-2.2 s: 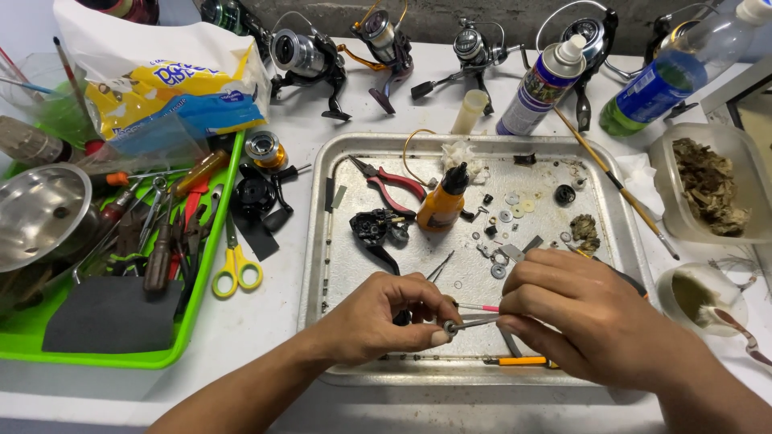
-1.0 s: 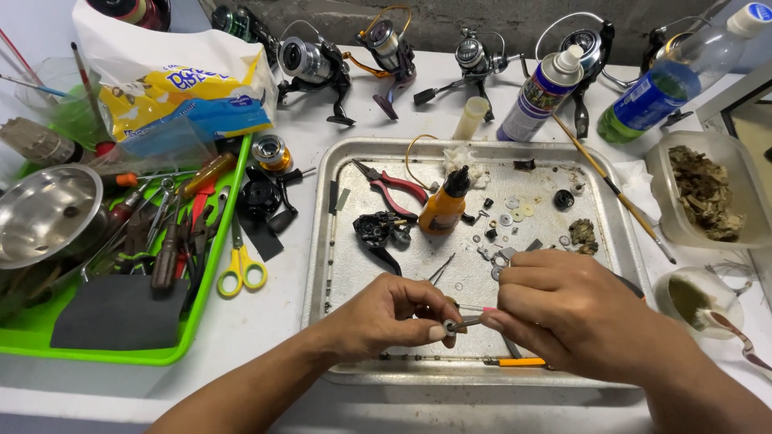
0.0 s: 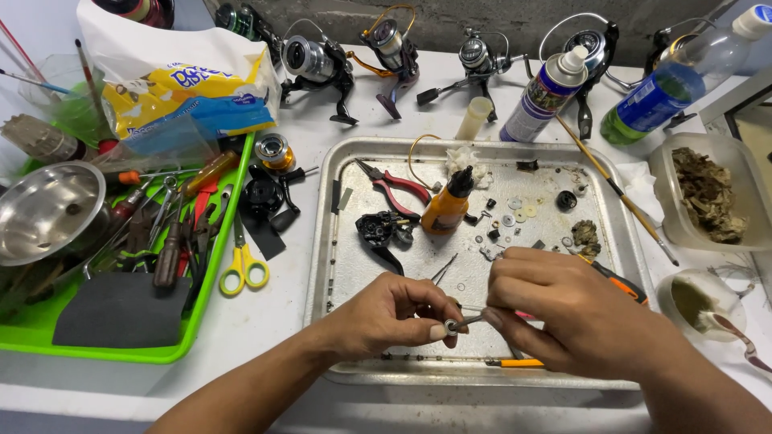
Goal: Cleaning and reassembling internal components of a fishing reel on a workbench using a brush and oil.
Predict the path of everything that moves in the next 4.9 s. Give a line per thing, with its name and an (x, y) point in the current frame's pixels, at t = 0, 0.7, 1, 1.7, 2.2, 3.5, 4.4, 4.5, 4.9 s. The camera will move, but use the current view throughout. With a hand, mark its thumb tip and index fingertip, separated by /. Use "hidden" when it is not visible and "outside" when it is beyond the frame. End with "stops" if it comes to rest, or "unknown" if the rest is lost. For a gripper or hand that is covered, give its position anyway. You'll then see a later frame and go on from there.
small round metal bearing: (451, 325) (451, 324) (450, 322) (446, 301) (418, 258) (430, 275) (432, 280) (434, 283) (438, 289)
metal tweezers: (475, 319) (476, 320) (475, 319) (491, 295) (476, 246) (466, 270) stops
long wooden paintbrush with black band: (620, 193) (620, 193) (620, 193) (620, 193) (620, 193) (751, 156) (678, 218) (675, 222) (602, 245)
left hand: (446, 331)/(462, 324) (446, 329)/(462, 323) (446, 330)/(462, 321) (441, 309)/(454, 299) (416, 268)/(427, 250) (427, 285)/(440, 270) (430, 289)/(441, 276) (433, 292)/(445, 278) (436, 296)/(447, 285)
right hand: (483, 310)/(512, 317) (485, 319)/(525, 321) (483, 314)/(536, 319) (510, 292)/(521, 297) (499, 238)/(493, 237) outside/(747, 121) (627, 234)/(593, 231) (611, 242)/(574, 237) (543, 265)/(518, 262)

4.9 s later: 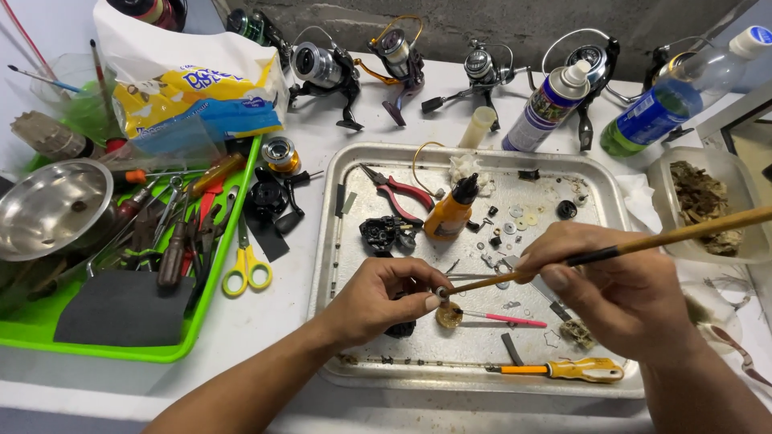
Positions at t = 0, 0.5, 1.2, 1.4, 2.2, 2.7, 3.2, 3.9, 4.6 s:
small round metal bearing: (442, 294) (444, 304) (448, 314) (447, 314) (451, 323) (451, 321) (447, 303) (443, 298) (440, 299)
long wooden paintbrush with black band: (609, 252) (599, 247) (606, 267) (606, 264) (611, 266) (606, 261) (610, 281) (691, 275) (623, 268)
left hand: (440, 300)/(451, 291) (440, 309)/(456, 301) (445, 320)/(462, 314) (445, 320)/(460, 313) (446, 328)/(466, 322) (447, 326)/(464, 319) (442, 310)/(454, 300) (443, 310)/(448, 290) (445, 310)/(439, 296)
right hand: (548, 271)/(522, 268) (523, 261)/(567, 293) (521, 296)/(538, 303) (518, 278)/(570, 302) (516, 288)/(534, 306) (517, 286)/(536, 304) (525, 295)/(534, 299) (617, 264)/(569, 265) (560, 277)/(530, 286)

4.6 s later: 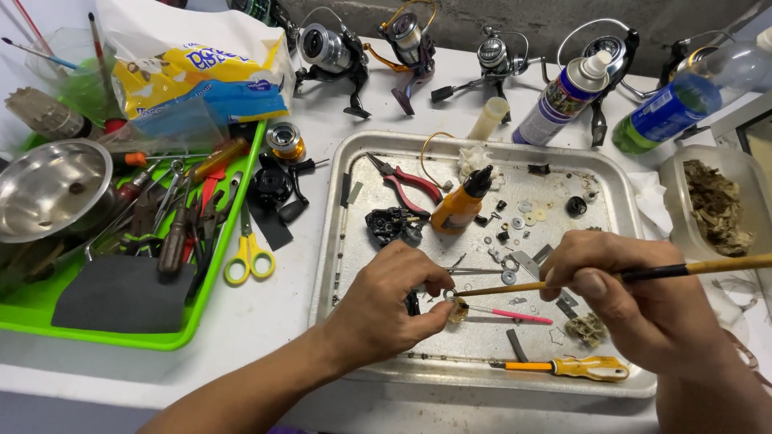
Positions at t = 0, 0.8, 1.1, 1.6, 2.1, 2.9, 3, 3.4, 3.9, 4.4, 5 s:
small round metal bearing: (450, 294) (459, 301) (460, 305) (464, 312) (462, 308) (448, 284) stops
long wooden paintbrush with black band: (661, 271) (656, 274) (652, 277) (636, 280) (597, 250) (562, 189) (560, 175) (555, 146) (566, 158) stops
orange oil bottle with black nozzle: (460, 205) (460, 205) (460, 205) (460, 205) (460, 205) (468, 200) (495, 193) (537, 237) (529, 241) stops
left hand: (455, 305)/(449, 291) (461, 313)/(460, 296) (464, 320)/(466, 302) (466, 326)/(475, 309) (459, 324)/(470, 304) (448, 298)/(456, 275) (446, 292)/(453, 267) stops
right hand: (583, 277)/(548, 285) (561, 280)/(593, 302) (561, 293)/(562, 301) (541, 298)/(558, 310) (551, 354)/(530, 303) (458, 223)/(471, 201) (475, 216)/(491, 189) (534, 247)/(533, 209) (538, 235)/(531, 211) (537, 228)/(530, 213) (531, 233)/(531, 212)

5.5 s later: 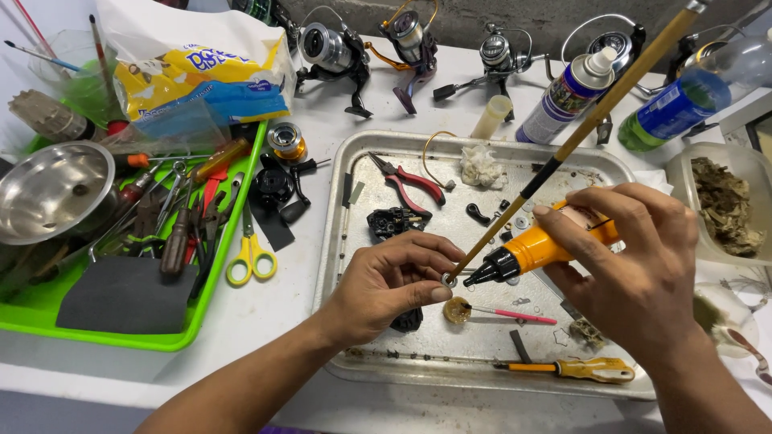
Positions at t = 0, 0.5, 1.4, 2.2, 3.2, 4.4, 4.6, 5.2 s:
small round metal bearing: (449, 280) (443, 272) (437, 263) (433, 253) (459, 285) (464, 305) stops
long wooden paintbrush with black band: (562, 154) (544, 133) (539, 124) (510, 103) (559, 161) (623, 238) (617, 247) (617, 228)
orange oil bottle with black nozzle: (539, 246) (524, 258) (529, 264) (519, 179) (470, 216) stops
left hand: (447, 295)/(453, 272) (442, 284)/(444, 261) (440, 275)/(440, 258) (433, 268)/(433, 249) (456, 296)/(464, 278) (461, 315)/(475, 300) (462, 315)/(477, 304) (458, 311)/(473, 300)
right hand: (541, 231)/(543, 214) (541, 263)/(536, 230) (544, 281)/(543, 234) (507, 203)/(509, 175) (515, 251)/(490, 207) (521, 264)/(582, 283) (523, 286)/(531, 285) (517, 263)/(547, 288)

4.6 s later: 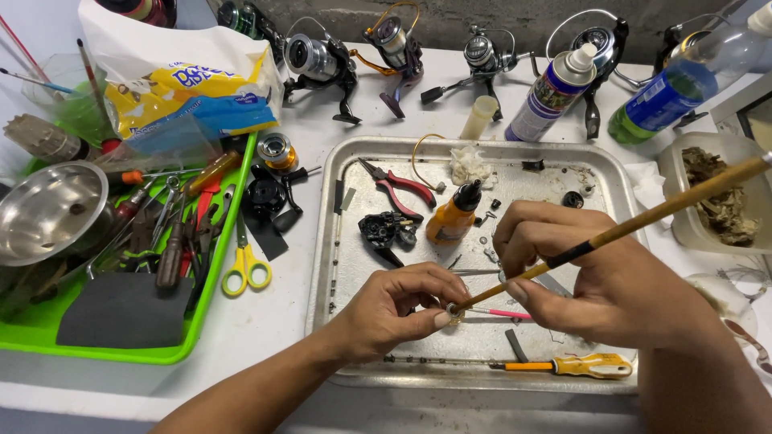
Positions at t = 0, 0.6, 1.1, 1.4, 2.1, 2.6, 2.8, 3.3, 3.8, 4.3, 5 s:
long wooden paintbrush with black band: (594, 244) (593, 224) (592, 224) (610, 241) (605, 244) (604, 240) (608, 248) (601, 239) (604, 241) (610, 249) (601, 236)
right hand: (503, 286)/(513, 285) (497, 263)/(529, 287) (497, 264)/(525, 282) (498, 275)/(523, 291) (493, 291)/(533, 285) (498, 283)/(525, 288) (508, 294)/(511, 288) (499, 284)/(520, 284) (491, 282)/(538, 289) (499, 296)/(514, 296) (493, 291)/(511, 292)

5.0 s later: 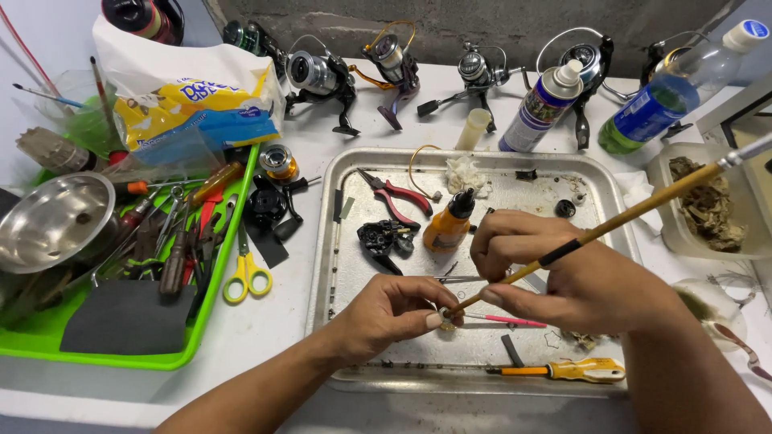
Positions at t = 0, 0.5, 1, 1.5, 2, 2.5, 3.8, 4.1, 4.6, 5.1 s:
long wooden paintbrush with black band: (584, 239) (583, 238) (585, 244) (580, 240) (580, 238) (593, 261) (595, 260) (597, 258) (595, 257) (602, 266)
right hand: (484, 292)/(501, 293) (486, 295)/(485, 298) (481, 294)/(506, 294) (479, 293)/(508, 297) (476, 293)/(492, 298) (491, 308)/(496, 306) (480, 299)/(518, 298) (487, 295)/(513, 299) (483, 305)/(522, 298) (494, 307)/(505, 302)

